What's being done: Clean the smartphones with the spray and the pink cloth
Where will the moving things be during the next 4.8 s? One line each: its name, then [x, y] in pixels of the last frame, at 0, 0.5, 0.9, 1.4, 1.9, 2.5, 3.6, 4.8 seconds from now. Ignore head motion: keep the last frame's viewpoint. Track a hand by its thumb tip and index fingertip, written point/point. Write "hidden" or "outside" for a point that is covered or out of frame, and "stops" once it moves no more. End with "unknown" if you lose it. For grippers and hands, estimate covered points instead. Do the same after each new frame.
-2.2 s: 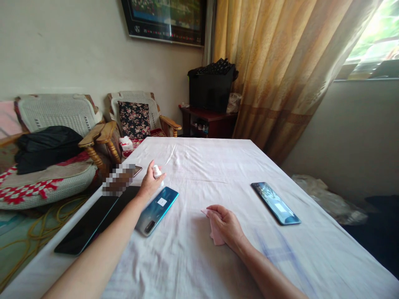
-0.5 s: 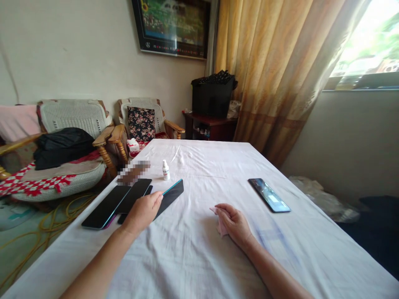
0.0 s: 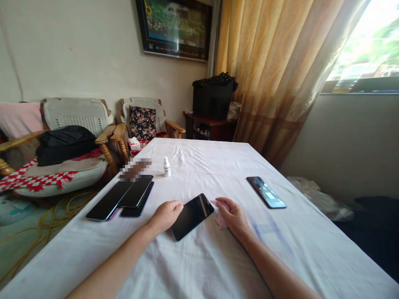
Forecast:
blue-backed smartphone with a white sticker: [191, 217] [196, 216] [196, 215] [196, 214] [196, 214] [197, 210] [196, 212] [198, 215]
pink cloth: [220, 218] [212, 205] [210, 208] [213, 210] [209, 202] [213, 204] [212, 207] [218, 202]
left hand: [185, 204]/[185, 212] [191, 231]/[190, 210] [189, 230]/[190, 213] [188, 230]/[190, 212] [187, 230]/[190, 211] [187, 221]/[188, 218] [187, 223]/[189, 212] [186, 229]/[186, 208]
right hand: [215, 200]/[215, 202] [215, 203]/[211, 205] [217, 216]/[207, 208] [222, 218]/[211, 211] [217, 209]/[206, 203] [222, 207]/[211, 202] [221, 211]/[210, 207] [223, 205]/[215, 200]

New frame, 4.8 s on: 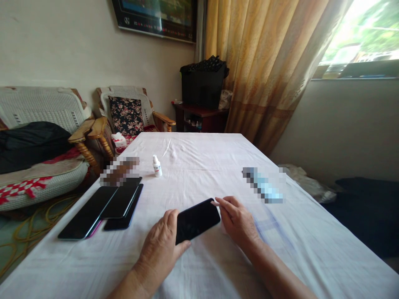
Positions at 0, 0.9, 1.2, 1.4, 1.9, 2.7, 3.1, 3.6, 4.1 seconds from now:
blue-backed smartphone with a white sticker: [195, 221] [200, 229] [199, 225] [200, 225] [201, 223] [197, 226] [193, 225] [193, 222] [193, 220]
pink cloth: [216, 203] [215, 209] [216, 224] [219, 222] [221, 220] [217, 223] [222, 218] [211, 206] [214, 201]
left hand: [183, 236]/[181, 213] [193, 235]/[201, 221] [191, 234]/[198, 221] [192, 235]/[199, 219] [192, 235]/[200, 219] [186, 227]/[195, 213] [178, 215]/[186, 210] stops
right hand: [222, 206]/[213, 200] [216, 206]/[213, 205] [214, 205]/[212, 206] [218, 202]/[215, 202] [219, 200]/[217, 201] [215, 204]/[212, 205] [216, 199]/[213, 200] [213, 204]/[207, 206] [218, 201]/[213, 202]

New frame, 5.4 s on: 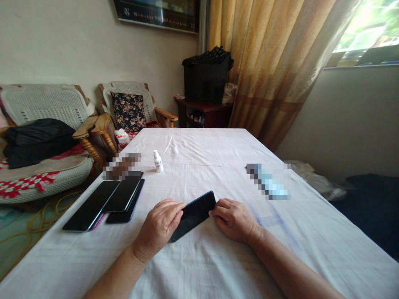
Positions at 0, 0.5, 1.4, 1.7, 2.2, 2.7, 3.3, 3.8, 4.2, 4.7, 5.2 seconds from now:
pink cloth: [211, 214] [206, 204] [210, 212] [217, 209] [200, 213] [217, 205] [203, 205] [199, 205] [210, 199] [200, 203] [211, 198]
left hand: [180, 212]/[187, 206] [183, 216]/[191, 210] [186, 223]/[193, 214] [183, 221]/[191, 212] [190, 227]/[193, 211] [191, 226]/[185, 206] [177, 229]/[181, 203] [179, 230]/[175, 207] [177, 229]/[177, 204] stops
right hand: [219, 214]/[211, 217] [212, 207]/[203, 203] [215, 215]/[207, 216] [220, 199]/[215, 199] [203, 206]/[198, 206] [218, 196]/[213, 196] [213, 212]/[201, 205] [209, 213]/[197, 203] [217, 210]/[206, 200] [204, 219]/[197, 204] [212, 212]/[208, 198]

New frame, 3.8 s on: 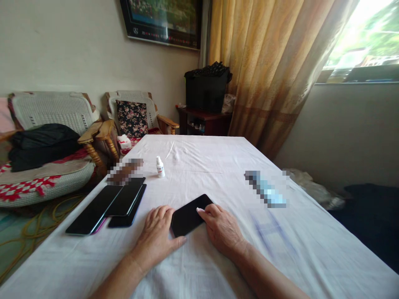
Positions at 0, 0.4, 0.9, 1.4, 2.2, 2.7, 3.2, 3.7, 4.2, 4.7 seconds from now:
pink cloth: [199, 210] [211, 204] [200, 209] [211, 204] [209, 203] [210, 205] [214, 214] [208, 204] [208, 208] [212, 216]
right hand: [209, 219]/[197, 209] [217, 215]/[207, 205] [205, 224]/[198, 209] [212, 217]/[209, 203] [222, 207]/[207, 202] [226, 215]/[208, 206] [229, 222]/[210, 214] [223, 211]/[206, 205] [223, 212]/[207, 208] [227, 216]/[210, 216]

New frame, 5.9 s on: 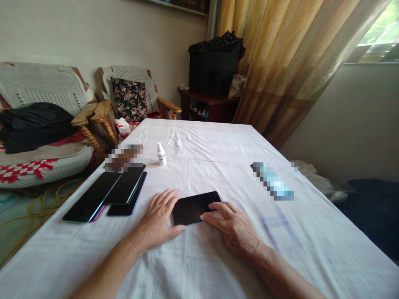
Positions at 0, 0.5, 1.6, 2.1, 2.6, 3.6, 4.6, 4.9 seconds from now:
pink cloth: [202, 217] [201, 218] [211, 200] [213, 201] [206, 208] [212, 194] [212, 201] [210, 210]
left hand: [179, 225]/[181, 199] [180, 225]/[182, 199] [188, 230]/[186, 203] [181, 220]/[186, 201] [179, 219]/[187, 200] [188, 226]/[194, 197] [193, 234]/[196, 201] unknown
right hand: [221, 221]/[202, 218] [219, 223]/[201, 217] [228, 214]/[209, 201] [226, 212]/[212, 200] [212, 214]/[203, 207] [226, 203]/[210, 193] [225, 211]/[209, 201] [223, 215]/[207, 211]

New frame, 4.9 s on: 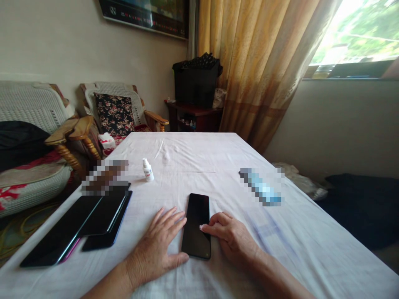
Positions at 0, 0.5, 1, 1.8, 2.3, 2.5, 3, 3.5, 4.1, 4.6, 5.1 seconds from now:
blue-backed smartphone with a white sticker: [196, 224] [197, 224] [197, 224] [197, 224] [197, 224] [197, 224] [197, 224] [197, 224] [197, 224] [195, 224] [183, 229]
pink cloth: [203, 228] [199, 219] [194, 220] [188, 206] [188, 229] [189, 221] [199, 231] [197, 225] [231, 240] [237, 237] [237, 239]
right hand: [216, 231]/[199, 229] [213, 224]/[196, 219] [207, 222]/[191, 220] [202, 210]/[186, 207] [199, 231]/[185, 231] [200, 225]/[186, 222] [211, 235]/[195, 231] [208, 230]/[193, 225] [227, 225]/[214, 230] [228, 218]/[218, 214] [226, 214]/[219, 212]

